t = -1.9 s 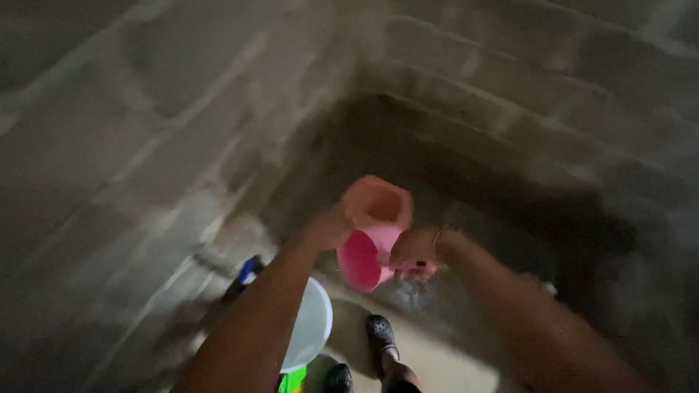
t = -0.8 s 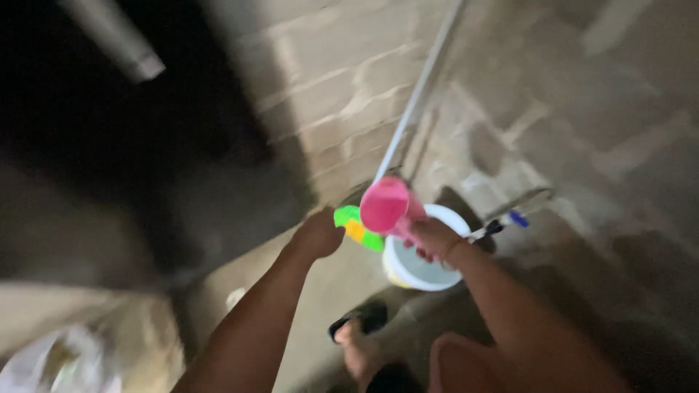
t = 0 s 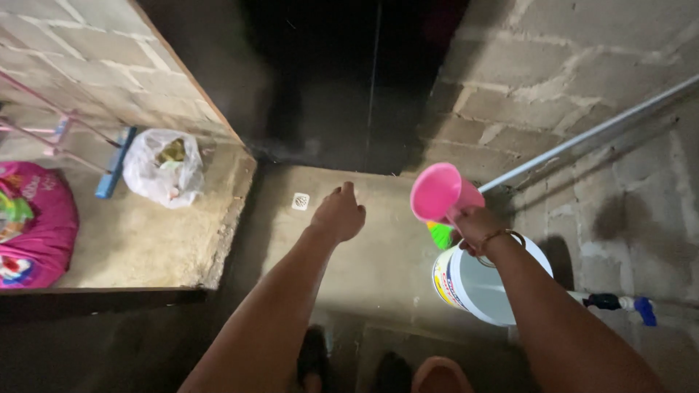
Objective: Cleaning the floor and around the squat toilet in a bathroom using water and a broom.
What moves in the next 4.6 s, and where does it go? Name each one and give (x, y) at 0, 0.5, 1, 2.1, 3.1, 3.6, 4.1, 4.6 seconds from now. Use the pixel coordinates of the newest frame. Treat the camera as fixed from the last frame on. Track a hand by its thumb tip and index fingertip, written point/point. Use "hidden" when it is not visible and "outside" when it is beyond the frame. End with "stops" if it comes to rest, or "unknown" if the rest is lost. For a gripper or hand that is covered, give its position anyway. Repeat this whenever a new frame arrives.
pink plastic water dipper: (446, 196) (488, 277) (491, 301) hidden (280, 326) (225, 372) (208, 309) (285, 269)
left hand: (359, 207)/(345, 187) (388, 252)/(381, 232) (368, 274)/(362, 257) (281, 315)/(280, 307) (225, 326)/(217, 322) (199, 324)/(195, 320) (167, 282)/(167, 281) (211, 255)/(202, 243)
right hand: (448, 207)/(446, 220) (476, 277)/(480, 286) (471, 293)/(474, 304) unknown

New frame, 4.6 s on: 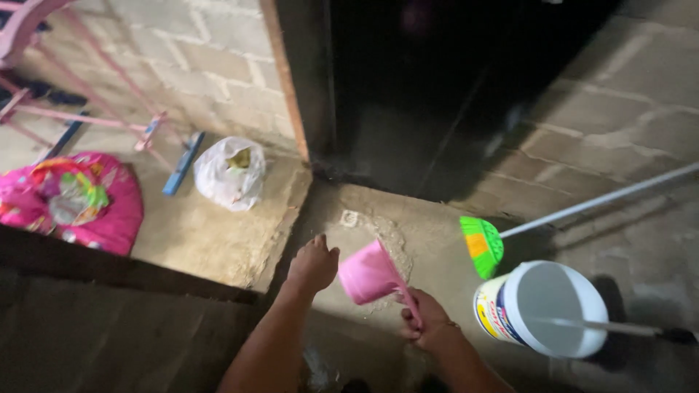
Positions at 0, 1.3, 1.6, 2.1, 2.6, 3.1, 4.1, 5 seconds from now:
pink plastic water dipper: (372, 274) (545, 296) stops
green broom with metal handle: (584, 204) (584, 204) outside outside (608, 95) (408, 116) outside outside
left hand: (336, 249)/(321, 239) (510, 174)/(502, 157) (553, 154)/(545, 143) (602, 133)/(590, 119) (609, 107)/(594, 96) (405, 137)/(387, 141) outside outside
right hand: (408, 289)/(394, 296) (584, 218)/(580, 217) (652, 172)/(637, 182) outside (611, 42)/(608, 67) outside/(393, 25) outside outside

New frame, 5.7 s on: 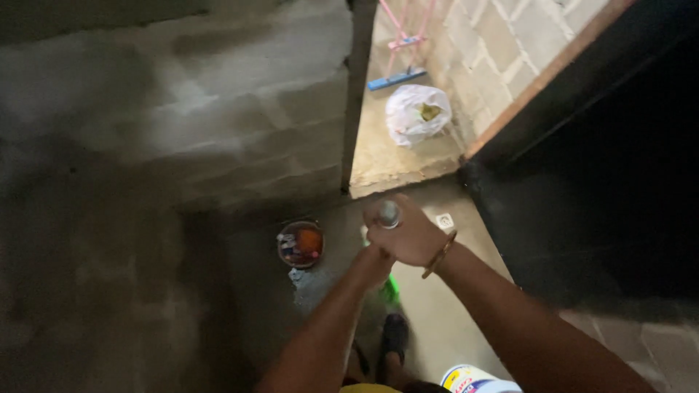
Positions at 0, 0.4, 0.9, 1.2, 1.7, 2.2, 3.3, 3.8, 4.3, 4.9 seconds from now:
green broom with metal handle: (387, 246) (420, 198) (366, 209) (352, 217) (375, 223) (455, 211) (595, 219) (535, 194) (620, 168) (630, 194)
left hand: (401, 246)/(399, 241) (422, 208)/(416, 203) (374, 212)/(372, 214) (359, 218)/(356, 222) (383, 223)/(384, 225) (456, 216)/(444, 218) (547, 228)/(529, 228) (506, 211)/(491, 211) (592, 193)/(559, 194) (583, 214)/(565, 206)
right hand: (369, 230)/(376, 228) (434, 178)/(437, 182) (385, 202)/(394, 204) (365, 213)/(374, 215) (378, 193)/(387, 216) (481, 186)/(491, 204) outside (656, 141)/(639, 172) outside outside

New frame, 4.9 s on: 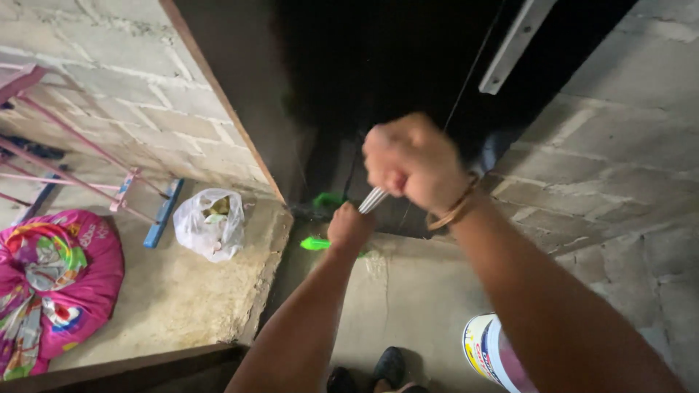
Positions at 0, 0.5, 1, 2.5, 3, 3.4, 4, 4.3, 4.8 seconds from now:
green broom with metal handle: (368, 203) (573, 208) (565, 256) (443, 249) (328, 208) (298, 187) (278, 203) (322, 197) (301, 201)
left hand: (373, 213)/(359, 217) (575, 229)/(537, 240) (558, 252)/(562, 244) (461, 270)/(452, 270) (349, 220)/(343, 218) (329, 200)/(321, 203) (312, 213)/(308, 207) (357, 205)/(350, 215) (326, 209)/(317, 213)
right hand: (378, 142)/(405, 177) outside/(689, 108) (545, 201)/(573, 229) (394, 180)/(433, 211) (268, 153)/(312, 176) (201, 99)/(267, 137) (186, 131)/(227, 166) (235, 77)/(262, 123) (242, 113)/(269, 154)

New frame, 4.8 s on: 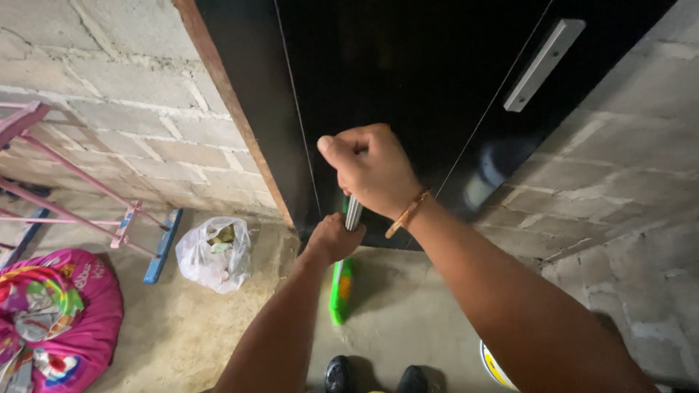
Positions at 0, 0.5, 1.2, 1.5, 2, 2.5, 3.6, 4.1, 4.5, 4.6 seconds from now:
green broom with metal handle: (353, 222) (498, 224) (426, 225) (420, 207) (519, 257) (437, 246) outside outside outside outside
left hand: (363, 227)/(352, 231) (504, 239)/(489, 238) (427, 240)/(419, 236) (414, 222)/(403, 219) (513, 273)/(503, 272) (437, 259)/(435, 252) (520, 390)/(514, 373) outside outside outside
right hand: (322, 140)/(348, 178) (510, 109)/(525, 154) (414, 161)/(439, 191) (429, 129)/(449, 167) (505, 171)/(522, 210) (429, 169)/(440, 202) (565, 369)/outside outside outside outside

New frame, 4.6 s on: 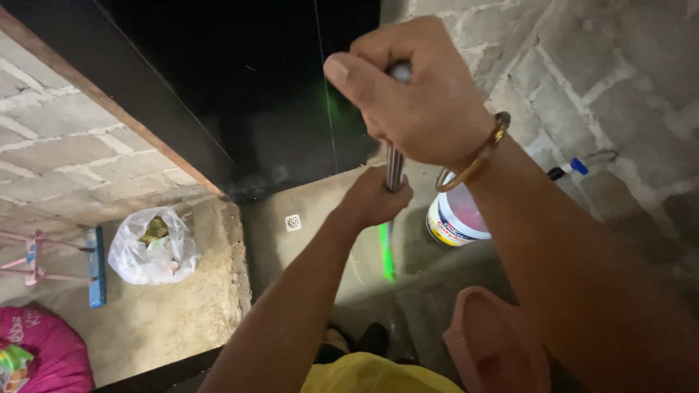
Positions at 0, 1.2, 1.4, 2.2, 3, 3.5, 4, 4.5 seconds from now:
green broom with metal handle: (393, 183) (290, 167) (272, 139) (247, 115) (416, 38) (369, 46) outside (462, 28)
left hand: (406, 192)/(398, 198) (313, 177)/(310, 179) (301, 149)/(293, 152) (277, 133)/(271, 137) (435, 67)/(426, 78) (376, 81)/(364, 87) (452, 32)/(426, 49) (471, 58)/(472, 46)
right hand: (332, 73)/(374, 120) (195, 55)/(231, 93) (173, 0)/(209, 49) outside/(193, 40) outside outside outside outside

